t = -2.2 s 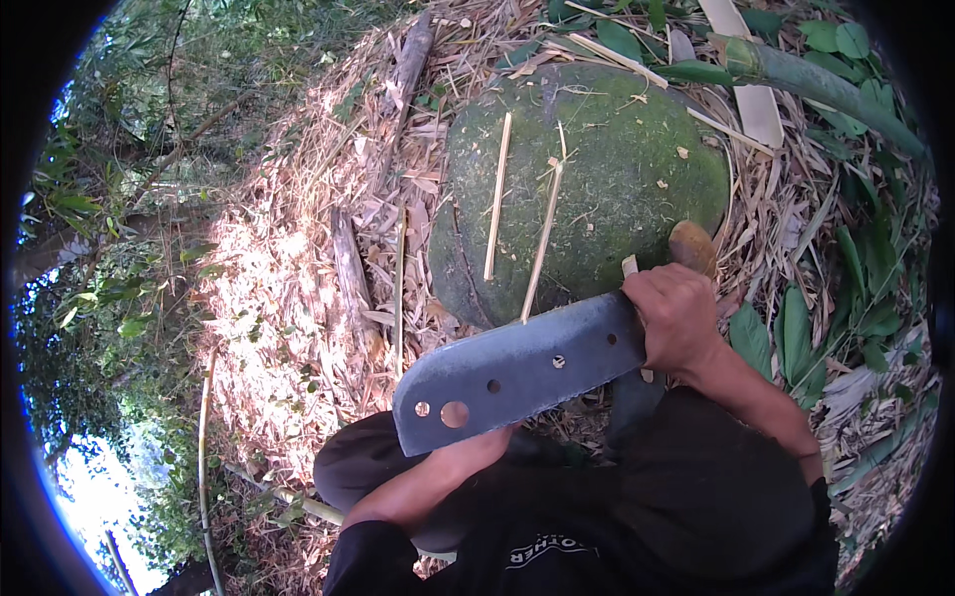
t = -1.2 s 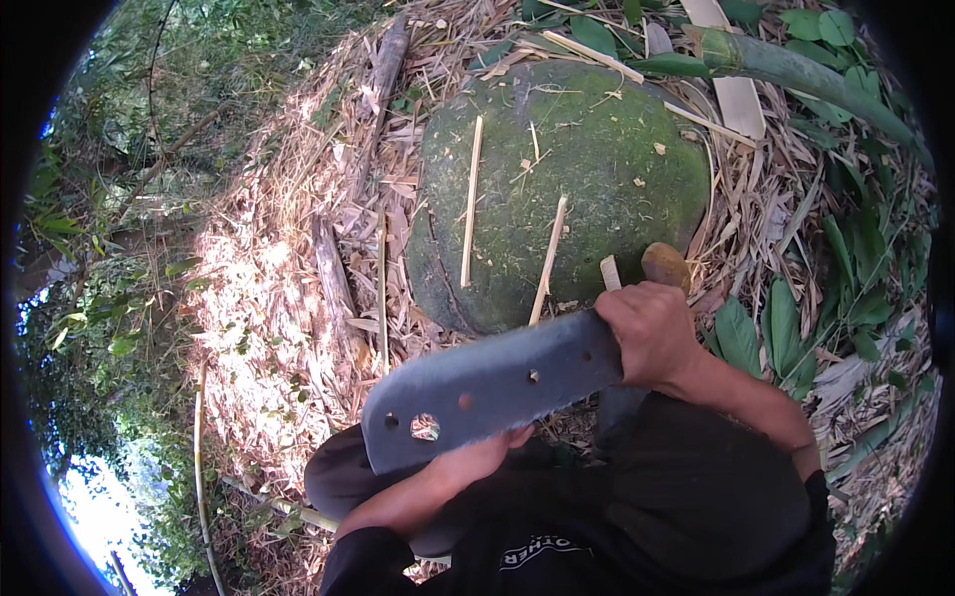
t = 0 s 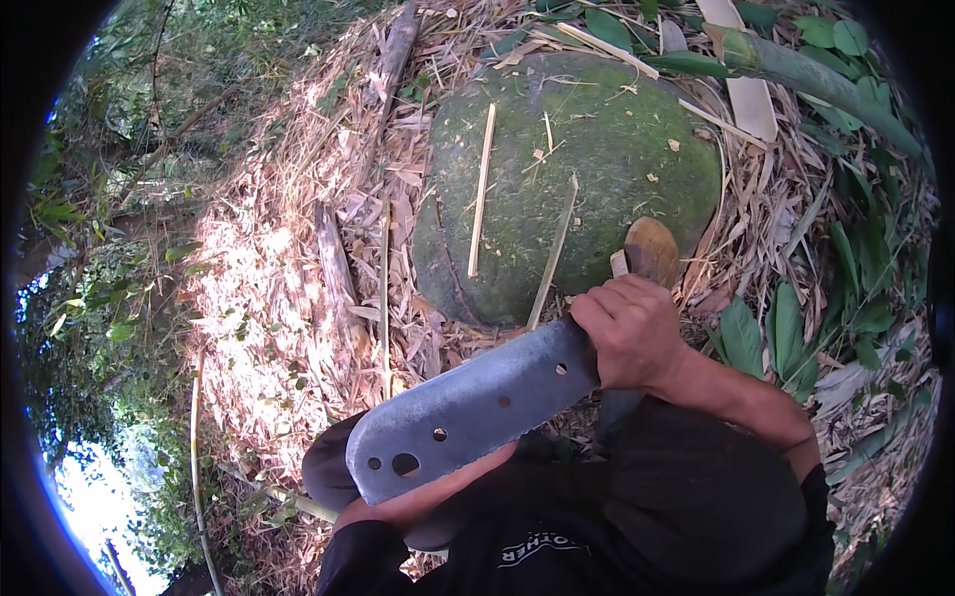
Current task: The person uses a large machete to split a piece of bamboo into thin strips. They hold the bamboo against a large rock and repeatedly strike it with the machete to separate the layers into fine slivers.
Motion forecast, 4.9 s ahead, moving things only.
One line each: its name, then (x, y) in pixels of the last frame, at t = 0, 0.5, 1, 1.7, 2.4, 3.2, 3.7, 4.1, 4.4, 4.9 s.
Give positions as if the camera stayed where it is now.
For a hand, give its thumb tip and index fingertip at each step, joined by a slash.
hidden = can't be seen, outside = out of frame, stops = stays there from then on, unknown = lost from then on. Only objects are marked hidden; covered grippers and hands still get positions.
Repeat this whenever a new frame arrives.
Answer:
large machete with holes in the blade: (510, 387) (623, 212) (548, 342) (538, 366) (563, 356) (537, 353) (561, 322) (566, 346) (705, 122) (541, 368)
thin bamboo strip: (546, 283) (524, 288) (504, 278) (522, 282) (532, 297) (528, 291) (547, 270) (539, 291) (580, 364) (532, 297)
left hand: (529, 380)/(543, 379) (519, 360)/(528, 357) (491, 368)/(504, 381) (495, 352)/(502, 353) (506, 373)/(523, 392) (489, 370)/(533, 391) (503, 357)/(527, 383) (513, 375)/(527, 412) (522, 410)/(535, 436) (503, 365)/(522, 391)
right hand: (583, 329)/(594, 320) (663, 260)/(674, 244) (595, 318)/(601, 277) (589, 343)/(575, 300) (615, 308)/(624, 277) (587, 334)/(589, 299) (599, 331)/(614, 294) (615, 316)/(626, 284) (709, 219)/(726, 198) (584, 359)/(598, 312)

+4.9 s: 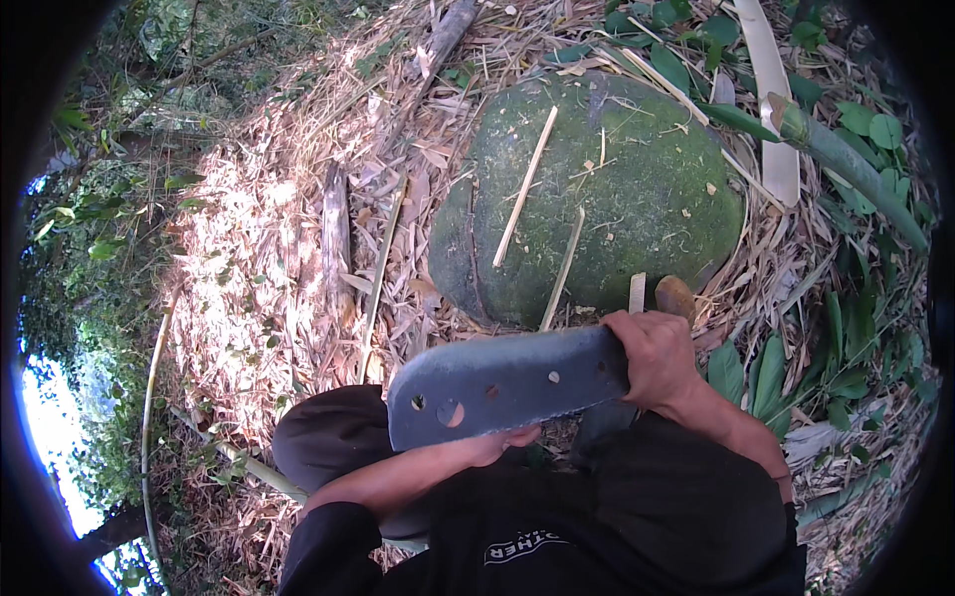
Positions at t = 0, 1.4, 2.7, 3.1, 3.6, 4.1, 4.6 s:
large machete with holes in the blade: (549, 370) (685, 380) (699, 361) (674, 375) (684, 397) (684, 405) (721, 383)
thin bamboo strip: (555, 298) (707, 314) (644, 263) (671, 281) (702, 322) (703, 339) (615, 394)
left hand: (514, 360)/(527, 388) (660, 385)/(665, 361) (603, 373)/(610, 397) (640, 371)/(641, 378) (639, 407)/(644, 389) (616, 409)/(641, 386) (584, 443)/(579, 447)
right hand: (591, 368)/(615, 325) (717, 387)/(751, 362) (718, 369)/(747, 341) (701, 368)/(739, 301) (720, 390)/(766, 344) (726, 402)/(772, 365) (723, 400)/(770, 368)

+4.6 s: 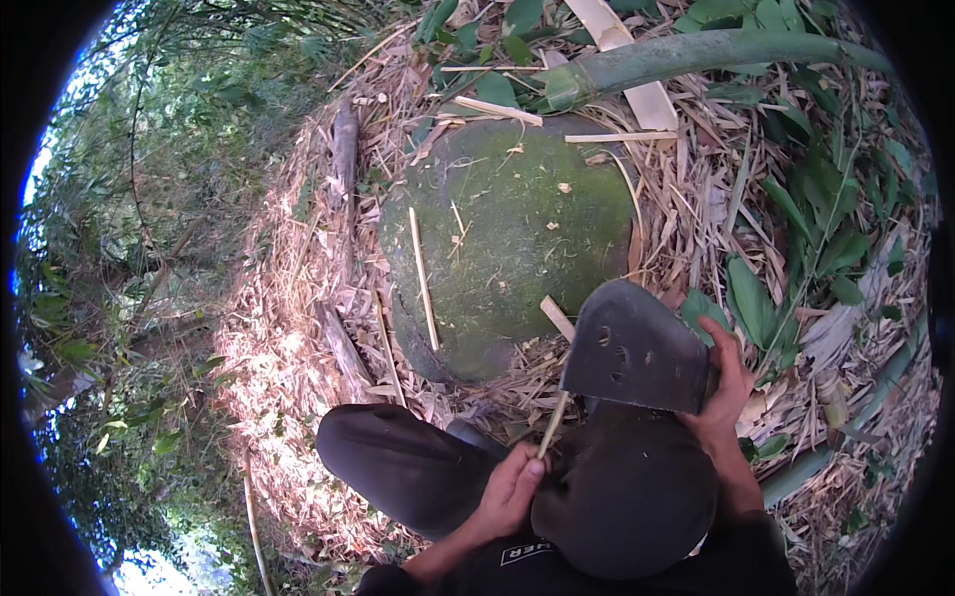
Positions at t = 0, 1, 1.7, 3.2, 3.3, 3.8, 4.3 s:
large machete with holes in the blade: (657, 358) (698, 326) (682, 277) stops
wide flat bamboo slat: (560, 320) (560, 320) (581, 354) (514, 214) stops
left hand: (540, 461)/(548, 463) (365, 240)/(338, 229) (568, 361)/(584, 333) (433, 325)/(423, 329) (430, 322)/(428, 326) (434, 314)/(438, 304) (434, 314)/(440, 307)
right hand: (666, 371)/(707, 315) (691, 370)/(707, 313) (679, 327)/(706, 299) (671, 322)/(705, 296) stops

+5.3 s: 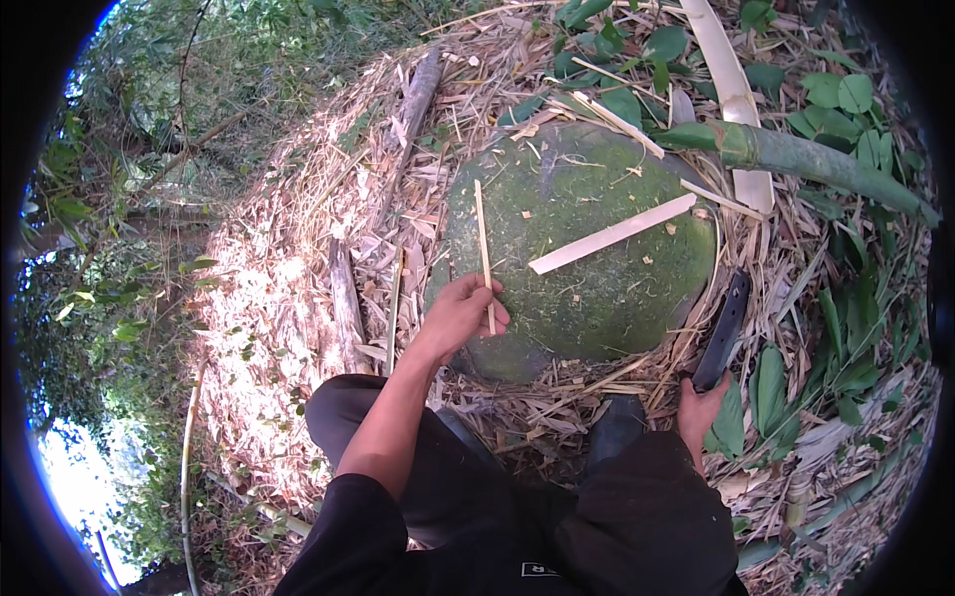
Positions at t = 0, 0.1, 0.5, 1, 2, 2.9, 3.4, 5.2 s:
large machete with holes in the blade: (722, 340) (722, 340) (722, 342) (722, 341) (718, 349) (713, 344) (716, 347) (703, 384)
thin bamboo strip: (485, 258) (485, 257) (486, 256) (486, 255) (471, 253) (470, 245) (474, 232) (490, 250)
left hand: (488, 290)/(501, 292) (488, 291)/(500, 291) (488, 291)/(501, 288) (489, 286)/(500, 287) (482, 277)/(484, 283) (486, 273)/(486, 278) (494, 272)/(489, 281) (499, 290)/(508, 286)
right hand: (690, 381)/(731, 368) (690, 381)/(730, 368) (691, 381)/(732, 369) (690, 382)/(732, 369) (676, 381)/(723, 377) (673, 376)/(719, 373) (673, 373)/(719, 373) (706, 273)/(718, 236)

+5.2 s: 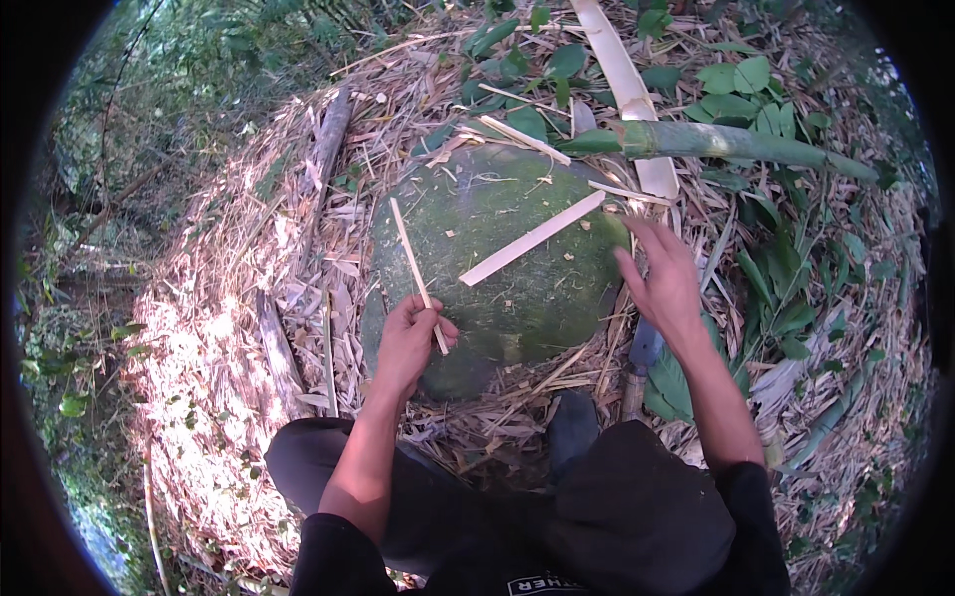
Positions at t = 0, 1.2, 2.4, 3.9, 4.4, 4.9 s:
large machete with holes in the blade: (643, 355) (648, 330) (665, 346) (548, 459) (583, 453) (445, 285)
thin bamboo strip: (416, 276) (477, 274) (474, 273) (405, 303) (397, 281) (407, 160)
left hand: (432, 310)/(439, 306) (469, 319)/(486, 319) (473, 303)/(491, 308) (399, 335)/(413, 343) (389, 322)/(406, 320) (394, 288)/(431, 309)
right hand: (622, 257)/(627, 223) (636, 383)/(658, 372) (652, 381)/(654, 386) (635, 455)/(669, 425) (667, 443)/(706, 417) (639, 275)/(680, 256)

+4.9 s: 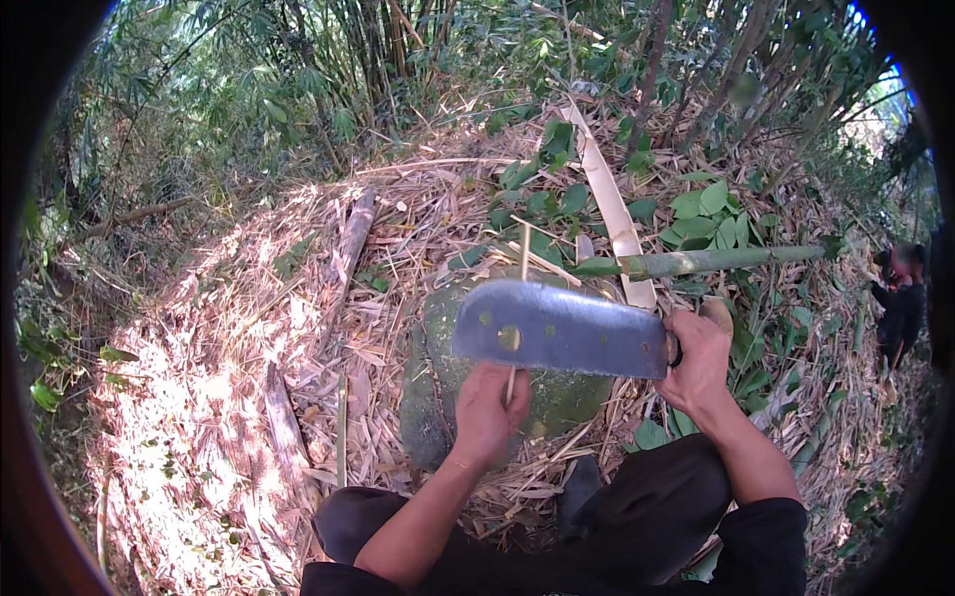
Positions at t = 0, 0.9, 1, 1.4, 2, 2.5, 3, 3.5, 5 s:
large machete with holes in the blade: (597, 334) (587, 383) (606, 336) (572, 408) (621, 305) (604, 408) (606, 459) (608, 465) (614, 477)
thin bamboo strip: (522, 274) (591, 338) (571, 384) (567, 358) (497, 361) (444, 377) (439, 365) (437, 364) (433, 370)
left hand: (507, 355)/(528, 371) (550, 409)/(557, 434) (551, 412)/(559, 439) (516, 398)/(552, 422) (487, 392)/(496, 409) (438, 379)/(444, 386) (438, 366)/(442, 371) (433, 366)/(441, 370) (430, 372)/(437, 377)
right hand: (651, 343)/(671, 330) (640, 366)/(662, 350) (664, 345)/(682, 331) (630, 392)/(654, 380) (671, 357)/(683, 336) (653, 407)/(660, 390) (660, 448)/(665, 437) (654, 463)/(660, 446) (658, 471)/(667, 462)

